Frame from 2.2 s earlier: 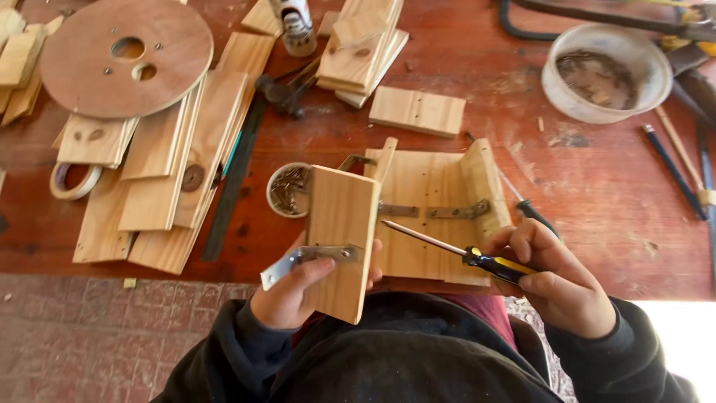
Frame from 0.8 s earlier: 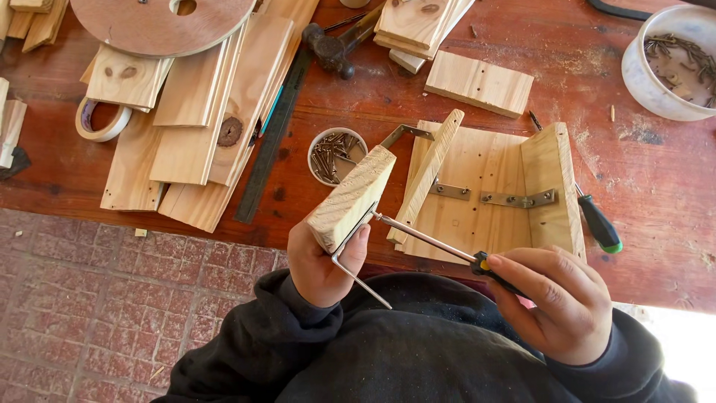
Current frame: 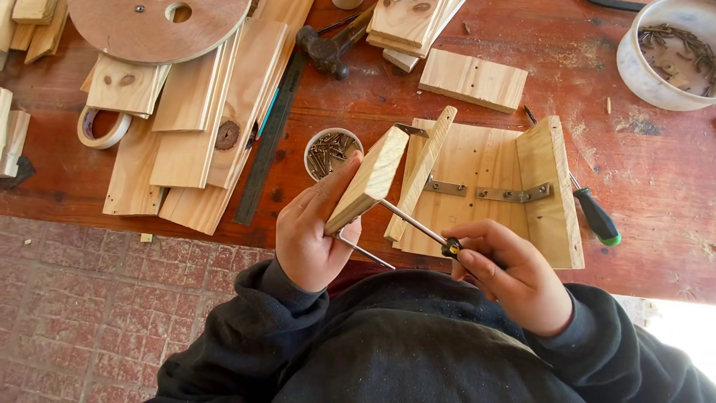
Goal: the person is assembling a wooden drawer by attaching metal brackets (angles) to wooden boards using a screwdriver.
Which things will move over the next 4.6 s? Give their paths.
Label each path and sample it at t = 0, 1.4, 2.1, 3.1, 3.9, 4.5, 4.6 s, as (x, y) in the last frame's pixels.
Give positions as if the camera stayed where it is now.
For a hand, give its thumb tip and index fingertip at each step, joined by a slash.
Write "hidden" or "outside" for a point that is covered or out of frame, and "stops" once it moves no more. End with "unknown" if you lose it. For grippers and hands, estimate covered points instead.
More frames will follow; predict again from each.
small pine board: (367, 181) (353, 165) (351, 174) (350, 168) (322, 165) (335, 178) (333, 182)
shiny metal angle bracket: (360, 250) (351, 226) (344, 239) (367, 224) (385, 185) (385, 190) (380, 203)
yellow and black screwdriver: (450, 246) (449, 227) (438, 235) (461, 215) (462, 202) (468, 218) (464, 218)
left hand: (355, 210)/(352, 164) (357, 196)/(348, 163) (344, 204)/(345, 163) (359, 220)/(355, 146) (312, 169)/(358, 108) (332, 188)/(373, 137) (329, 186)/(369, 138)
right hand: (463, 255)/(447, 232) (466, 250)/(445, 228) (441, 248)/(438, 223) (483, 230)/(471, 215) (494, 205)/(450, 209) (499, 235)/(460, 219) (494, 237)/(458, 218)

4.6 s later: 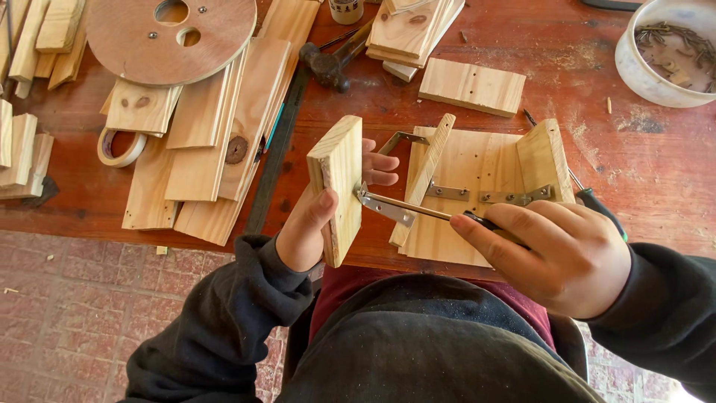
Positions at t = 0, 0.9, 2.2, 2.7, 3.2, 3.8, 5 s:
small pine board: (337, 189) (343, 178) (427, 208) (361, 214) (349, 222) (345, 216) (335, 215)
shiny metal angle bracket: (383, 208) (370, 208) (483, 234) (416, 236) (391, 247) (381, 242) (366, 233)
yellow and black screwdriver: (465, 219) (451, 224) (618, 187) stops
green and black screwdriver: (585, 194) (585, 194) (666, 201) (557, 268) (539, 264) (522, 261) (486, 266)
left hand: (332, 193)/(370, 146) (350, 205)/(363, 145) (405, 185)/(448, 154) (340, 219)/(382, 157) (349, 232)/(385, 181) (352, 229)/(375, 180) (346, 223)/(360, 190)
right hand: (495, 237)/(459, 219) (468, 236)/(446, 222) (646, 214)/(659, 198) (554, 276)/(563, 257) (558, 269)/(528, 266) (551, 262)/(500, 258) (491, 283)/(467, 254)

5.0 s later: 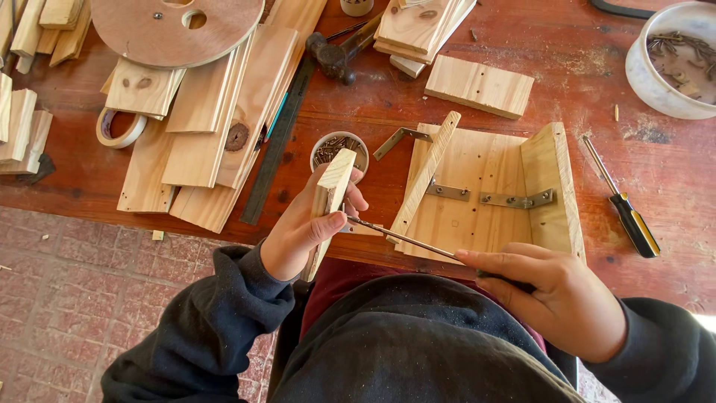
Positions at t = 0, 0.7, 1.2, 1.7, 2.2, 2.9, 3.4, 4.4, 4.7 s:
small pine board: (330, 207) (332, 207) (311, 184) (299, 180) (307, 187) (306, 190) (312, 192) (317, 188) (308, 187)
shiny metal angle bracket: (360, 227) (361, 227) (354, 197) (346, 203) (348, 213) (346, 217) (349, 218) (348, 217) (341, 215)
green and black screwdriver: (479, 266) (483, 265) (479, 245) (476, 225) (459, 215) (464, 224) (476, 220) (478, 211) (478, 209)
left hand: (341, 216)/(357, 183) (344, 218)/(360, 181) (323, 184)/(337, 140) (280, 153)/(331, 130) (290, 146)/(343, 143) (292, 151)/(345, 146) (306, 165)/(353, 152) (316, 150)/(357, 143) (303, 151)/(347, 143)
right hand: (484, 285)/(462, 254) (485, 278)/(460, 256) (493, 257)/(462, 234) (484, 243)/(470, 212) (482, 241)/(463, 217) (489, 252)/(464, 226) (505, 235)/(463, 224) (485, 232)/(457, 217) (483, 222)/(456, 216)

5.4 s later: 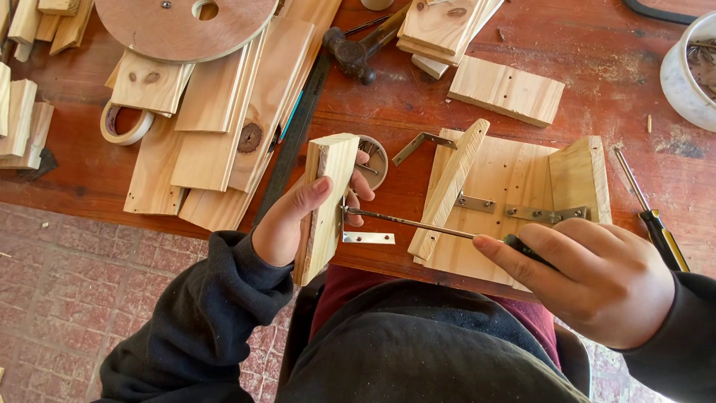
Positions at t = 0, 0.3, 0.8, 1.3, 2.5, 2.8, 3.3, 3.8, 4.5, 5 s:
small pine board: (327, 207) (323, 207) (321, 208) (316, 184) (440, 226) (430, 227) (426, 223) (395, 222) (324, 221) (311, 219)
shiny metal angle bracket: (358, 236) (355, 236) (351, 237) (381, 210) (465, 265) (449, 267) (435, 264) (404, 261) (317, 231) (301, 230)
green and black screwdriver: (510, 242) (500, 243) (473, 246) (594, 211) (626, 224) stops
left hand: (327, 180)/(366, 160) (323, 181)/(360, 159) (320, 183)/(357, 160) (263, 144)/(356, 109) (411, 211)/(468, 149) (399, 247)/(432, 151) (379, 237)/(412, 163) (357, 228)/(390, 169) (271, 205)/(313, 171) (263, 202)/(307, 177)
right hand: (535, 254)/(484, 242) (510, 265)/(477, 244) (498, 270)/(476, 242) (596, 235)/(584, 209) (473, 305)/(473, 286) (449, 297)/(462, 269) (450, 314)/(446, 301) (433, 333)/(410, 294) (390, 222)/(385, 209) (359, 152)/(377, 161)

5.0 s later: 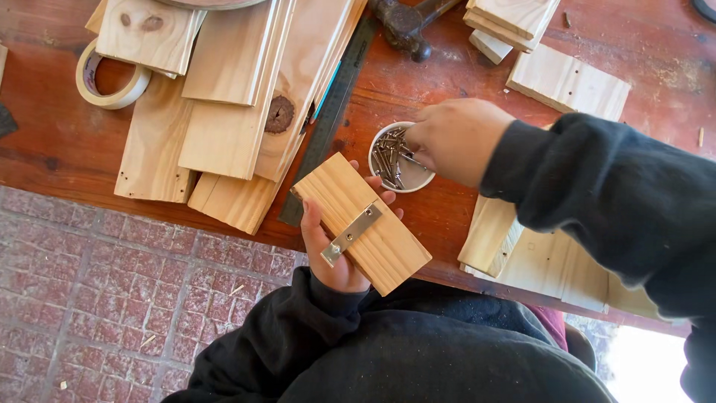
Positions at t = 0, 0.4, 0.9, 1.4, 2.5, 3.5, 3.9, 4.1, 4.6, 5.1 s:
left hand: (310, 203)/(355, 172) (309, 201)/(358, 174) (313, 201)/(359, 169) (314, 201)/(362, 169) (322, 191)/(360, 156) (320, 193)/(365, 158) (324, 193)/(367, 160) (324, 195)/(361, 164) (324, 192)/(372, 158) (324, 195)/(367, 165)
right hand: (412, 146)/(427, 156) (408, 144)/(414, 140) (421, 144)/(416, 131) (402, 156)/(393, 157) (355, 236)/(360, 240) (350, 243)/(352, 227) (362, 230)/(364, 231) (363, 224)/(369, 229) (358, 232)/(355, 234) (364, 228)/(366, 226)

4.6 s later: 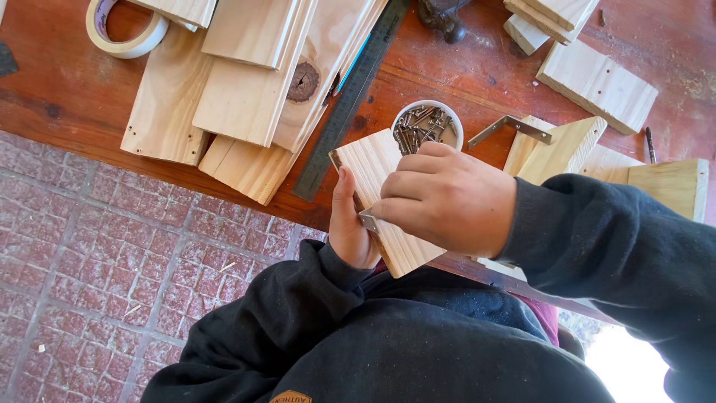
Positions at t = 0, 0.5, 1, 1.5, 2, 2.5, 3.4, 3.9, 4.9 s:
small pine board: (384, 201) (378, 201) (470, 263) (662, 321) (607, 303) (480, 290) (510, 280) (520, 285) (518, 266)
shiny metal angle bracket: (368, 219) (369, 224) (447, 268) (641, 316) (594, 310) (488, 343) (522, 328) (532, 328) (530, 322)
yellow and black screwdriver: hidden hidden hidden outside outside (673, 386) (639, 344) (622, 331) (579, 309)
small metal screw: hidden hidden (446, 270) (640, 316) (588, 316) (500, 337) (532, 323) (537, 320) (523, 296)
left hand: (345, 168)/(394, 139) (344, 171)/(387, 146) (418, 208)/(487, 190) (665, 256)/(696, 261) (612, 253)/(634, 226) (471, 331)/(489, 217) (515, 345)/(497, 221) (532, 345)/(527, 222) (515, 326)/(520, 202)
right hand: (383, 210)/(377, 213) (385, 208)/(386, 207) (587, 259)/(607, 234) outside outside outside/(710, 389) (665, 363)/(669, 352) (631, 348)/(640, 337) (588, 324)/(579, 302)

